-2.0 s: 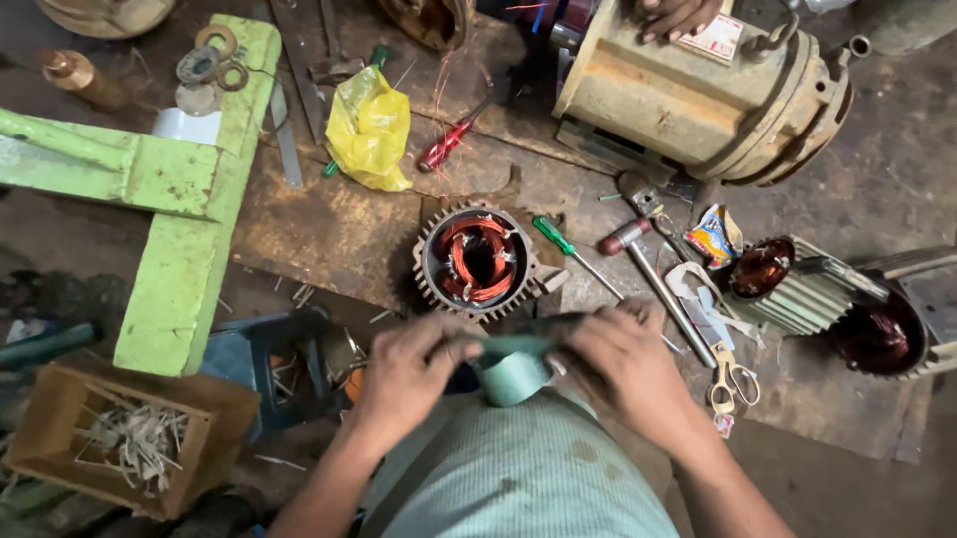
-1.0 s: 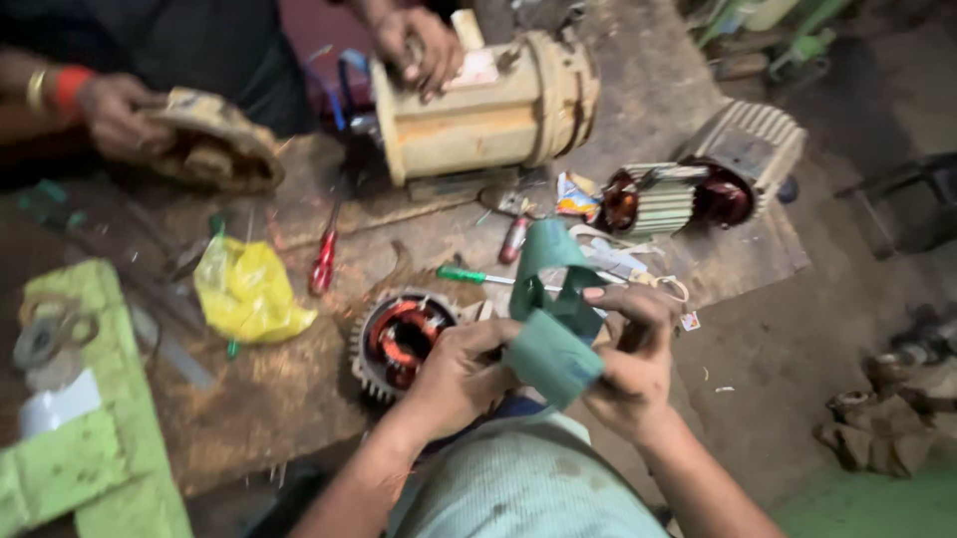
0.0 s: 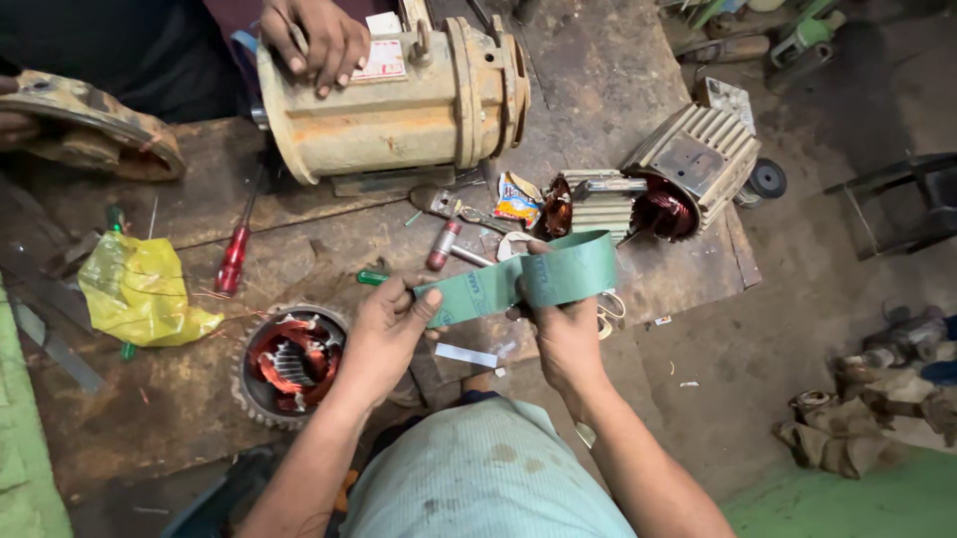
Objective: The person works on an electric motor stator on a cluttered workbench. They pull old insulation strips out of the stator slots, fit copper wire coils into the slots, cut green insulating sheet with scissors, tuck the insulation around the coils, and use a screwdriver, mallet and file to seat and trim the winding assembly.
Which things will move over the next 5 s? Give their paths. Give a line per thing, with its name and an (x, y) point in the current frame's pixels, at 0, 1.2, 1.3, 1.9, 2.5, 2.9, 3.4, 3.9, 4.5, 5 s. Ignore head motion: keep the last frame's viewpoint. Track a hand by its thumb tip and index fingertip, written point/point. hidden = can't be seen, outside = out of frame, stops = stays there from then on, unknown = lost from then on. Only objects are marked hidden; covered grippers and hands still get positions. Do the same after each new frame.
curled green insulation strip: (546, 275) (488, 226) (487, 214) (513, 195) (516, 171) stops
brass-handled scissors: (607, 306) (577, 307) (588, 314) (542, 277) (555, 248) (555, 294) (574, 349) (578, 358) (572, 342) (552, 282)
cut green insulation piece: hidden hidden hidden hidden (504, 279) (494, 304) (507, 356) (516, 371) (526, 365) (522, 318)
left hand: (438, 295)/(440, 282) (465, 239)/(470, 240) (467, 228)/(472, 224) (495, 213)/(493, 208) (525, 282)/(525, 283) (494, 276)/(500, 268) (527, 347)/(517, 337) (537, 359)/(526, 361) (543, 347)/(530, 334) (512, 288)/(503, 268)
right hand: (524, 280)/(533, 248) (602, 338)/(598, 335) (598, 355)/(596, 358) (560, 296)/(547, 322) (549, 303)/(546, 305) (565, 360)/(566, 345) (621, 429)/(603, 368) (607, 415)/(632, 384) (586, 399)/(600, 386) (547, 362)/(548, 349)

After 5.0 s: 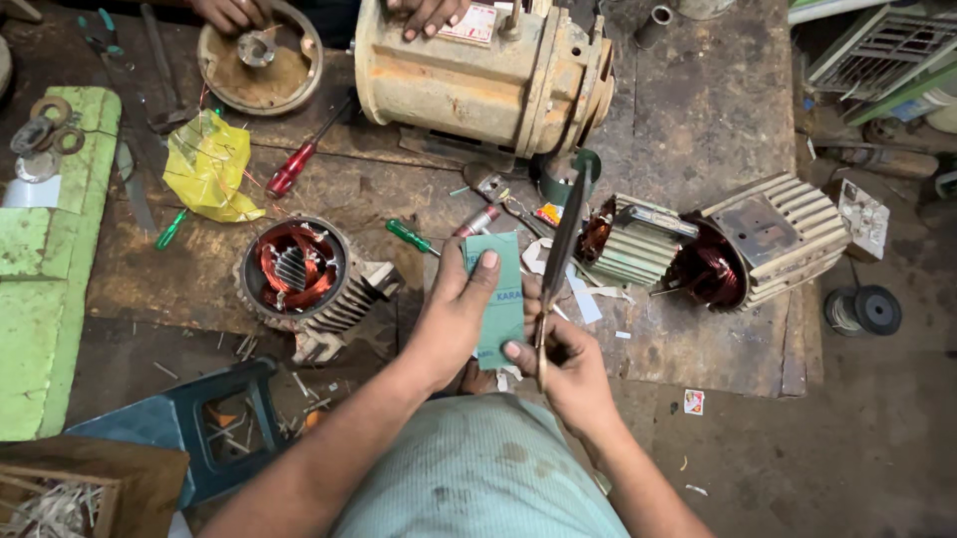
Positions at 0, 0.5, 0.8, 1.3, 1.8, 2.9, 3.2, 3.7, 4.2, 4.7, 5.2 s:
brass-handled scissors: (550, 284) (548, 273) (552, 277) (559, 282) (558, 261) (517, 314) (538, 298) (536, 287) (560, 307) (557, 288) (555, 305)
cut green insulation piece: (498, 299) (487, 289) (490, 292) (500, 290) (506, 256) (489, 166) (520, 219) (514, 255) (506, 285) (520, 361) (505, 324)
cut green insulation piece: (490, 299) (481, 290) (483, 295) (496, 293) (503, 259) hidden hidden hidden hidden hidden hidden
left hand: (490, 257)/(497, 242) (490, 259)/(491, 237) (496, 261)/(488, 212) (506, 256)/(500, 211) (504, 243)/(501, 240) (485, 158)/(478, 169) (517, 206)/(509, 204) (521, 241)/(512, 244) (517, 268)/(518, 255) (519, 327)/(532, 331) (512, 272)/(492, 287)
right hand: (508, 355)/(517, 345) (529, 338)/(510, 330) (506, 345)/(512, 338) (505, 349)/(516, 335) (503, 321)/(512, 310) (495, 388)/(509, 391) (525, 373)/(514, 365) (522, 359)/(514, 354) (562, 376)/(566, 380) (539, 357)/(539, 354) (521, 372)/(526, 364)

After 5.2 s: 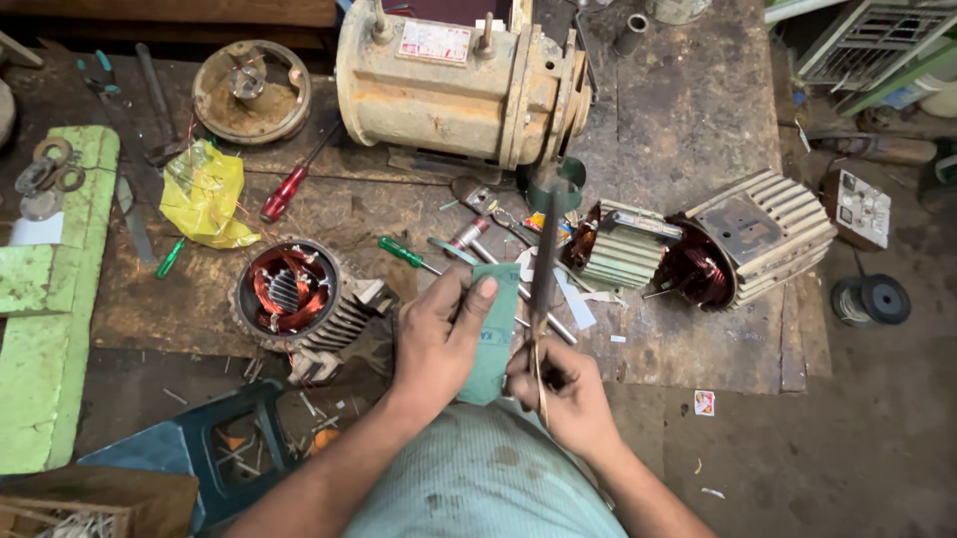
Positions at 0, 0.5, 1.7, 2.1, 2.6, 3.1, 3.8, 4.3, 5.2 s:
brass-handled scissors: (538, 314) (525, 337) (492, 314) (477, 277) stops
cut green insulation piece: (489, 335) (468, 336) (362, 296) (267, 323) (289, 285) (284, 277) hidden hidden hidden
cut green insulation piece: hidden hidden hidden hidden (125, 320) (199, 314) (216, 325) (222, 331) (222, 320)
left hand: (491, 284)/(474, 300) (481, 287)/(471, 278) (370, 287)/(378, 270) (260, 313)/(242, 289) (157, 304)/(168, 290) (186, 331)/(197, 289) (200, 322)/(221, 296) (212, 325)/(227, 300) (237, 299)/(240, 295)
right hand: (507, 382)/(513, 373) (521, 415)/(540, 397) (488, 350)/(501, 344) (344, 310)/(346, 282) (317, 291)/(306, 284) (301, 305)/(276, 292) (292, 320)/(264, 303) (299, 309)/(269, 292) (283, 294)/(295, 280)

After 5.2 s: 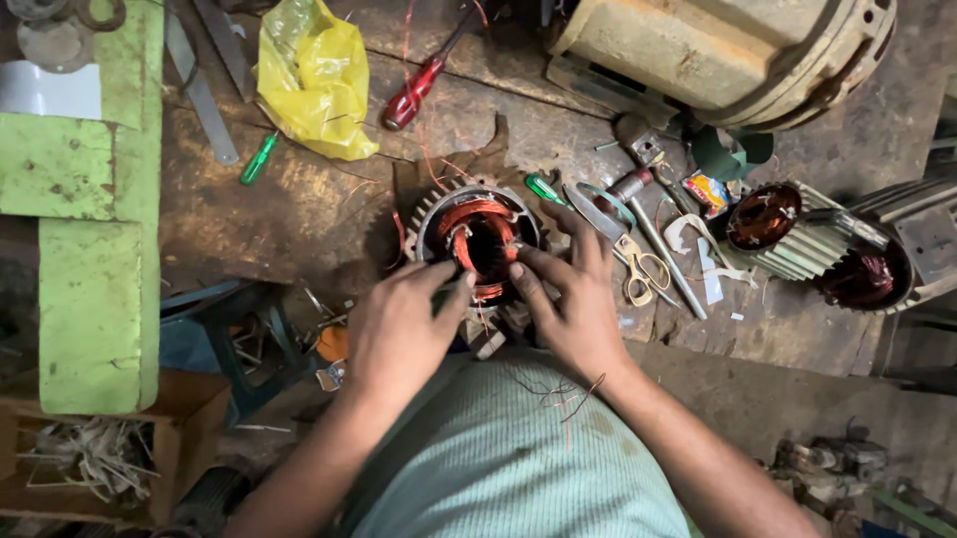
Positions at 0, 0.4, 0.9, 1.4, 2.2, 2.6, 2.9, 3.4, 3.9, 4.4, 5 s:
cut green insulation piece: (443, 299) (436, 291) (471, 318) (477, 324) (473, 322) hidden hidden hidden hidden (457, 318) (522, 328)
left hand: (471, 279)/(453, 265) (472, 280)/(454, 271) (458, 311)/(482, 273) (472, 307)/(472, 283) (471, 302)/(473, 274) (464, 316)/(460, 281) (461, 301)/(455, 277) (459, 306)/(455, 277) (462, 309)/(457, 280) (456, 302)/(456, 266) (495, 302)/(503, 264)
right hand: (515, 274)/(519, 253) (515, 267)/(523, 235) (531, 291)/(514, 266) (543, 280)/(523, 248) (532, 263)/(541, 241) (532, 268)/(534, 250) (529, 270)/(520, 254) (528, 266)/(525, 269) (525, 265)/(518, 240) (528, 264)/(528, 257) (536, 317)/(514, 280)

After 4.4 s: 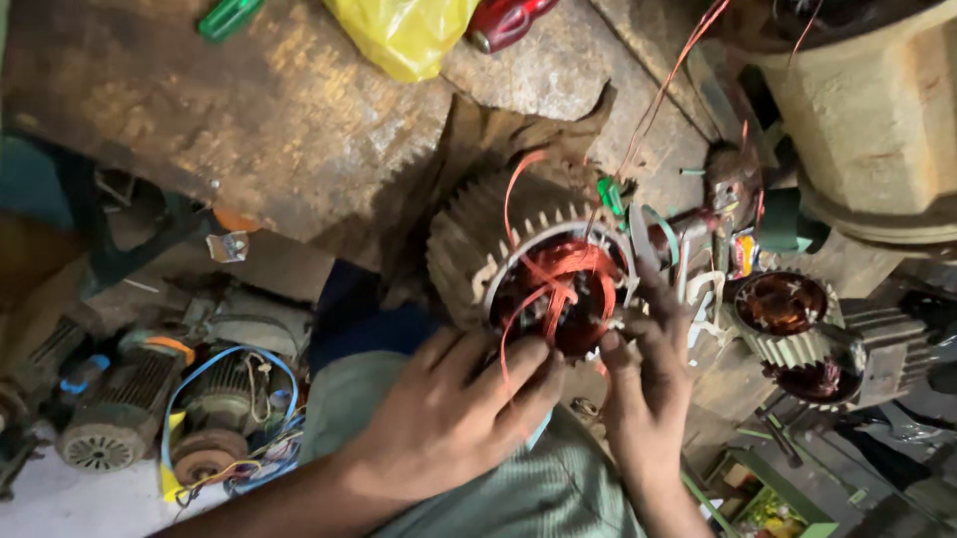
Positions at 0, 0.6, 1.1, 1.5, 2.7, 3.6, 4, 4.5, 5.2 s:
cut green insulation piece: hidden hidden (863, 351) (691, 362) hidden hidden (527, 328) (525, 320) (563, 360)
cut green insulation piece: (537, 429) (662, 533) (569, 495) (569, 452) (596, 480) (537, 410) (453, 384) (496, 366) (633, 362)
left hand: (530, 393)/(552, 354) (629, 475)/(669, 441) (646, 448)/(625, 359) (653, 392)/(594, 323) (565, 478)/(630, 439) (518, 394)/(566, 372) (513, 371)/(493, 337) (553, 357)/(523, 315) (564, 393)/(550, 332)
right hand: (608, 341)/(607, 327) (611, 428)/(612, 389) (852, 393)/(878, 399) (758, 376)/(773, 373) (631, 395)/(636, 390) (626, 401)/(619, 372) (624, 368)/(646, 336) (617, 357)/(625, 324) (625, 387)/(655, 343)

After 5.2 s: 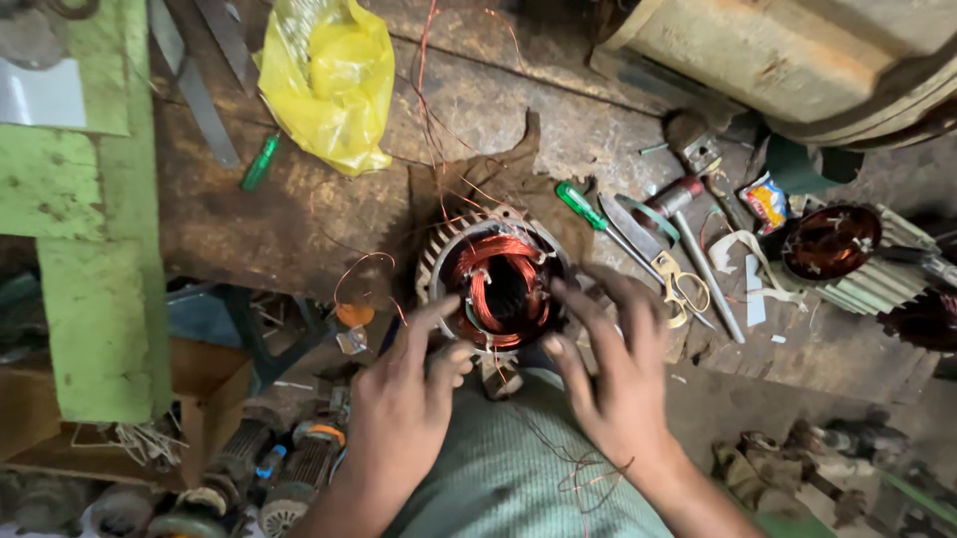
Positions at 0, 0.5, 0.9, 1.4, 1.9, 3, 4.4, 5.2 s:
cut green insulation piece: (548, 318) (634, 293) (501, 151) (547, 273) (502, 289) hidden hidden hidden
left hand: (464, 346)/(457, 306) (491, 329)/(451, 272) (563, 346)/(543, 326) (511, 360)/(493, 307) (467, 339)/(485, 304) (484, 267)/(451, 265) (450, 278)/(442, 274) (447, 276)/(434, 279)
right hand: (550, 341)/(561, 297) (635, 286)/(607, 259) (509, 168)/(485, 165) (580, 287)/(578, 253) (552, 320)/(548, 290) (512, 257)/(524, 209) (529, 271)/(532, 256) (535, 268)/(545, 257)

